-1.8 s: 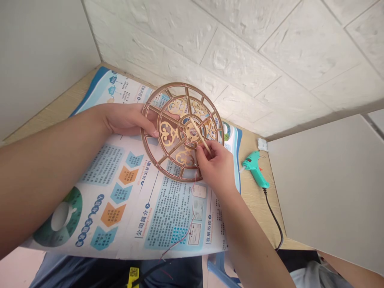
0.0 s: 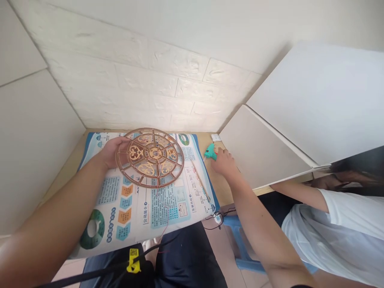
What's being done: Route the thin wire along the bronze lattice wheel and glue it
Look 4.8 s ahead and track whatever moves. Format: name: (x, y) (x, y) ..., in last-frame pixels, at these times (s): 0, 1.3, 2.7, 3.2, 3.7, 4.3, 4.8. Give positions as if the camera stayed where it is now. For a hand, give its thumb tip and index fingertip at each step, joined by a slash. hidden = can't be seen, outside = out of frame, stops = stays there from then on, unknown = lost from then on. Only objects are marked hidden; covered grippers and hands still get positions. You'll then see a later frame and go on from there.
teal hot glue gun: (212, 153) (186, 163) (185, 162) (185, 161) (195, 150) (204, 139) (205, 150)
thin red and white wire: (163, 194) (155, 193) (155, 191) (154, 189) (154, 191) (158, 191) (158, 193)
right hand: (214, 160)/(215, 153) (177, 165)/(172, 170) (177, 166)/(171, 169) (177, 166)/(174, 171) unknown

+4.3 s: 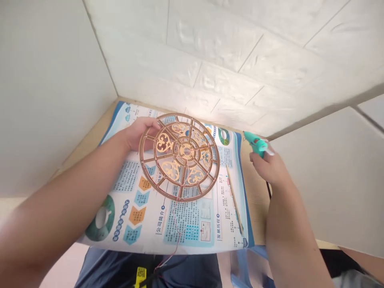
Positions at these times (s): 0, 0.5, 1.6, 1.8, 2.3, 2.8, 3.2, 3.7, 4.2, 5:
long bamboo stick: (235, 200) (235, 200) (235, 152) (239, 153) (239, 153) (244, 156) (249, 168) (247, 164) (235, 152) (242, 152)
teal hot glue gun: (257, 145) (250, 159) stops
right hand: (248, 152)/(248, 151) (243, 184)/(257, 194) (198, 157)/(200, 162) (197, 158)/(197, 162) (196, 159)/(196, 163) (195, 161)/(195, 165) (194, 165)/(192, 168) (196, 163)/(195, 167) (200, 156)/(204, 160) (199, 160)/(200, 164)

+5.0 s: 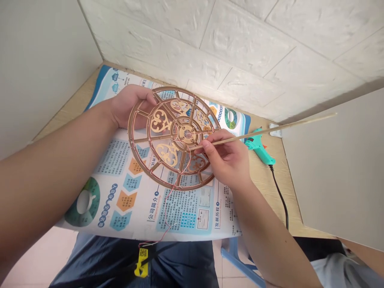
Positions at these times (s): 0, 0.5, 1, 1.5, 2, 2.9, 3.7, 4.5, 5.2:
long bamboo stick: (261, 132) (256, 132) (249, 129) (250, 127) (268, 139) (245, 126) (264, 131) (247, 127) (240, 128)
thin red and white wire: (173, 190) (171, 189) (178, 192) (177, 189) (183, 192) (181, 192) (177, 189) stops
left hand: (159, 104)/(177, 112) (160, 106)/(176, 111) (159, 107)/(171, 114) (169, 103)/(171, 98) (195, 132)/(191, 138) (200, 139)/(201, 148) (196, 134)/(192, 139) (145, 83)/(134, 75) (161, 100)/(152, 106)
right hand: (202, 141)/(203, 147) (199, 141)/(202, 146) (210, 129)/(212, 135) (217, 123)/(214, 131) (218, 130)/(213, 138) (229, 124)/(220, 132) (226, 128)/(222, 131) (219, 125)/(215, 129) (196, 141)/(198, 145)

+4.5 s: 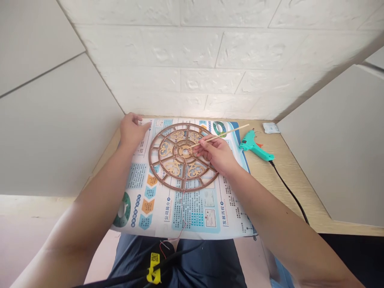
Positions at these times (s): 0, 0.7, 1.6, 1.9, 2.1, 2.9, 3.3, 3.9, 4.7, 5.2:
bronze lattice wheel: (185, 156) (185, 156) (185, 156) (185, 156) (185, 156) (185, 156) (184, 155) (187, 148) stops
long bamboo stick: (220, 136) (215, 138) (213, 138) (214, 138) (215, 138) (218, 146) (221, 142) (227, 138) (220, 134) (222, 137)
thin red and white wire: (183, 194) (183, 194) (183, 194) (183, 194) (183, 194) (183, 194) (181, 191) (180, 184) stops
left hand: (150, 123)/(144, 121) (163, 130)/(158, 136) (164, 131)/(159, 136) (164, 131)/(158, 136) (164, 131)/(158, 137) (164, 132)/(159, 136) (158, 127)/(159, 131) (164, 131)/(172, 122) (166, 126)/(169, 123) (164, 126)/(167, 125)
right hand: (198, 139)/(200, 142) (187, 154)/(191, 156) (186, 155)/(192, 157) (186, 155)/(192, 159) (187, 156)/(192, 160) (187, 160)/(190, 168) (188, 159)/(191, 164) (190, 155)/(193, 159) (193, 150)/(203, 143) (189, 154)/(194, 154)

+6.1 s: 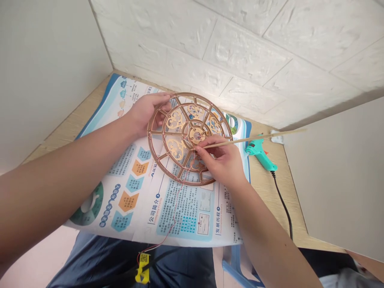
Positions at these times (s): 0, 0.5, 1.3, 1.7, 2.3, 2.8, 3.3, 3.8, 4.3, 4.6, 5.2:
left hand: (169, 99)/(174, 100) (170, 100)/(176, 99) (171, 103)/(175, 99) (171, 104)/(177, 101) (171, 107)/(172, 104) (171, 107)/(173, 104) (171, 107)/(173, 105) (171, 107)/(170, 106) stops
right hand: (195, 147)/(198, 150) (193, 147)/(198, 149) (202, 148)/(205, 149) (201, 148)/(202, 150) (200, 149)/(202, 152) (202, 145)/(207, 148) (200, 147)/(201, 151) stops

